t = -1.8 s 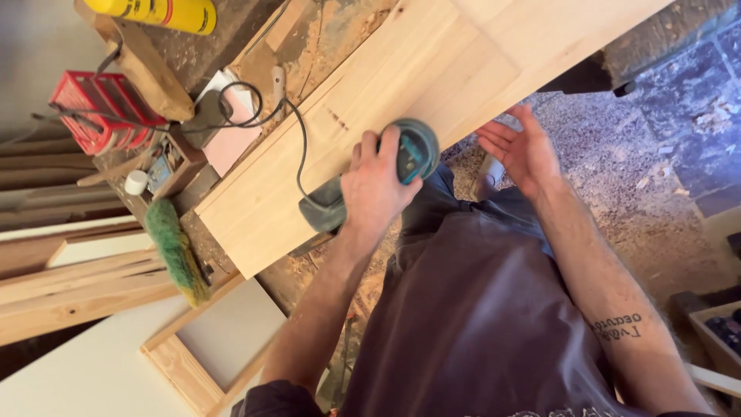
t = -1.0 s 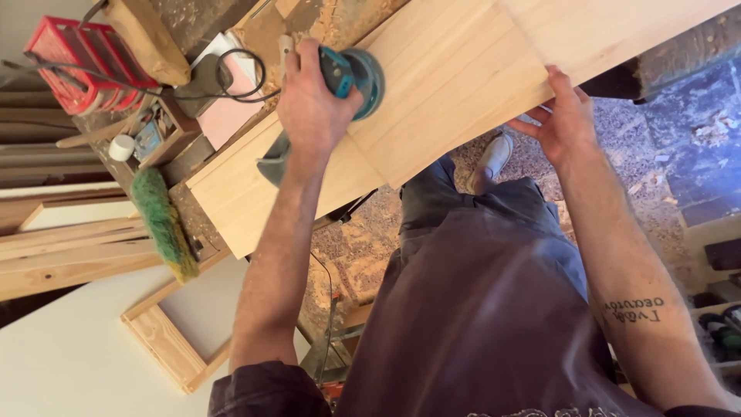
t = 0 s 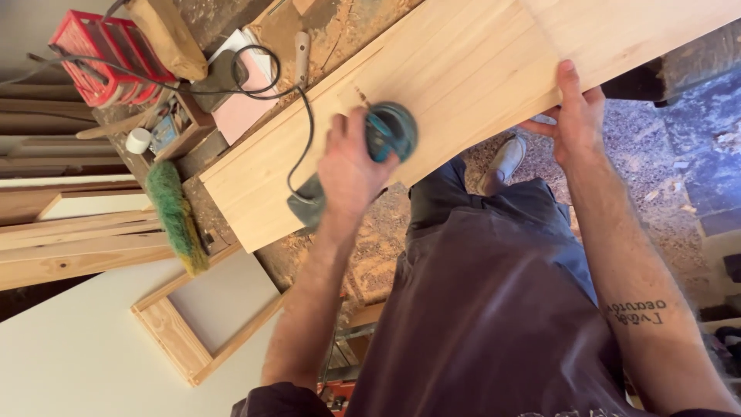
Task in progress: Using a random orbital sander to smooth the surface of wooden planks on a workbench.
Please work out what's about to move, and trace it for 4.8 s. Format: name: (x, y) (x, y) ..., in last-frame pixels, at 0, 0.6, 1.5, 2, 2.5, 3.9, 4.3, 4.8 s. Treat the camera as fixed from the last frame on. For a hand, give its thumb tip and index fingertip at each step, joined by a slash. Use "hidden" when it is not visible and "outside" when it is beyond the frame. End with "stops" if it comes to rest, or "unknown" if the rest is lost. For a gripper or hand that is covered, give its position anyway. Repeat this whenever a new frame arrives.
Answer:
teal random orbital sander: (368, 148) (381, 138) (404, 109) (365, 152) (353, 108) (372, 48) outside (516, 70)
short wooden board with knots: (452, 76) (446, 72) (454, 73) (436, 77) (441, 72) (439, 58) (495, 58) (485, 48)
left hand: (395, 147)/(362, 112) (414, 142)/(383, 98) (441, 110)/(414, 61) (399, 153)/(366, 108) (383, 117)/(357, 66) (416, 62)/outside outside (555, 108)/(568, 20)
right hand: (565, 62)/(571, 78) (562, 63)/(561, 77) (563, 65)/(560, 71) (556, 64)/(559, 74) (566, 63)/(563, 76) (555, 55)/(556, 69) (598, 58)/(566, 67) (645, 54)/(565, 63)

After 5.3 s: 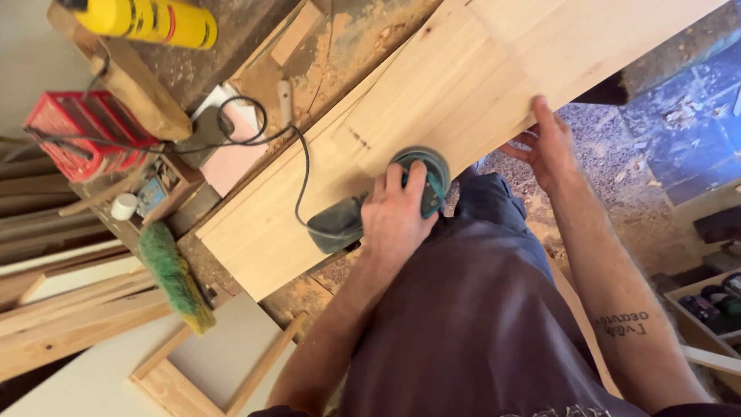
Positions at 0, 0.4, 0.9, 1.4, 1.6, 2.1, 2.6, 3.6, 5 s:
teal random orbital sander: (396, 197) (342, 182) (385, 164) (433, 138) (422, 96) (488, 64) (446, 158) (402, 97) (308, 152)
short wooden board with knots: (440, 107) (439, 108) (444, 108) (442, 110) (447, 113) (460, 117) (442, 112) (435, 112) (435, 109)
left hand: (432, 213)/(419, 166) (368, 193)/(344, 151) (415, 180)/(397, 131) (467, 159)/(460, 102) (456, 105)/(434, 47) (527, 82)/(518, 11) (486, 181)/(483, 128) (444, 106)/(423, 49) (347, 154)/(308, 118)
right hand: (542, 96)/(528, 107) (535, 98)/(525, 107) (538, 96)/(530, 102) (539, 97)/(532, 103) (541, 100)/(530, 104) (595, 91)/(535, 93) (551, 96)/(529, 103) (533, 105)/(514, 110) (527, 106)/(508, 108)

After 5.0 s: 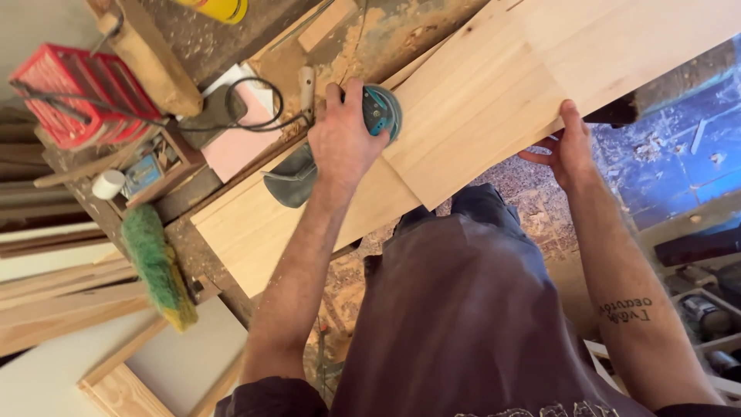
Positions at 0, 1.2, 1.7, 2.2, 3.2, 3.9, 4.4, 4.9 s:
teal random orbital sander: (353, 127) (370, 135) (397, 190) (396, 161) (560, 58) (437, 182) (414, 120) (506, 38)
short wooden board with knots: (472, 102) (470, 99) (464, 105) (473, 104) (499, 106) (475, 105) (478, 106) (491, 101)
left hand: (391, 133)/(360, 91) (401, 138)/(371, 97) (437, 210)/(421, 161) (424, 176)/(407, 130) (588, 78)/(585, 16) (464, 205)/(457, 154) (438, 134)/(424, 85) (542, 49)/outside
right hand: (568, 102)/(543, 107) (570, 97)/(549, 108) (564, 102)/(542, 108) (573, 99)/(555, 110) (624, 93)/(550, 108) (578, 100)/(548, 116) (578, 101)/(552, 118) (586, 99)/(552, 115)

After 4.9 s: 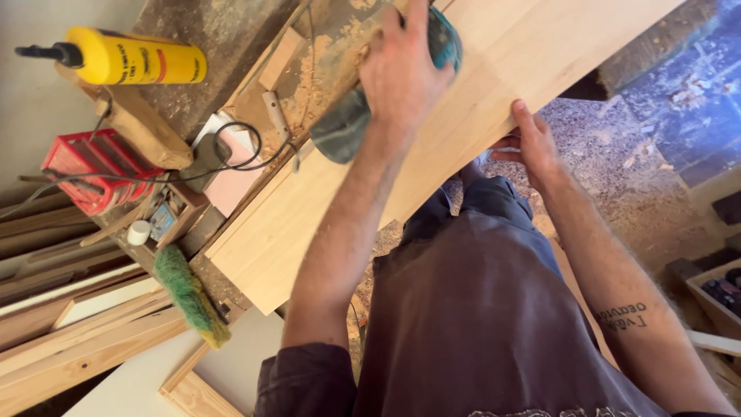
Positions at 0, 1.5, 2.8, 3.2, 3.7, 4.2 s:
teal random orbital sander: (411, 64) (274, 177) (330, 141) (409, 69) (371, 202) (295, 239)
short wooden board with knots: (428, 116) (394, 134) (404, 134) (417, 114) (401, 119) (437, 140)
left hand: (453, 65)/(420, 6) (310, 162)/(259, 133) (370, 129)/(331, 93) (449, 60)/(420, 8) (408, 205)/(366, 167) (299, 222)/(256, 220)
right hand: (518, 102)/(497, 117) (445, 152)/(476, 115) (475, 115)/(488, 70) (517, 89)/(520, 52) (432, 50)/(431, 10) (474, 92)/(489, 63)

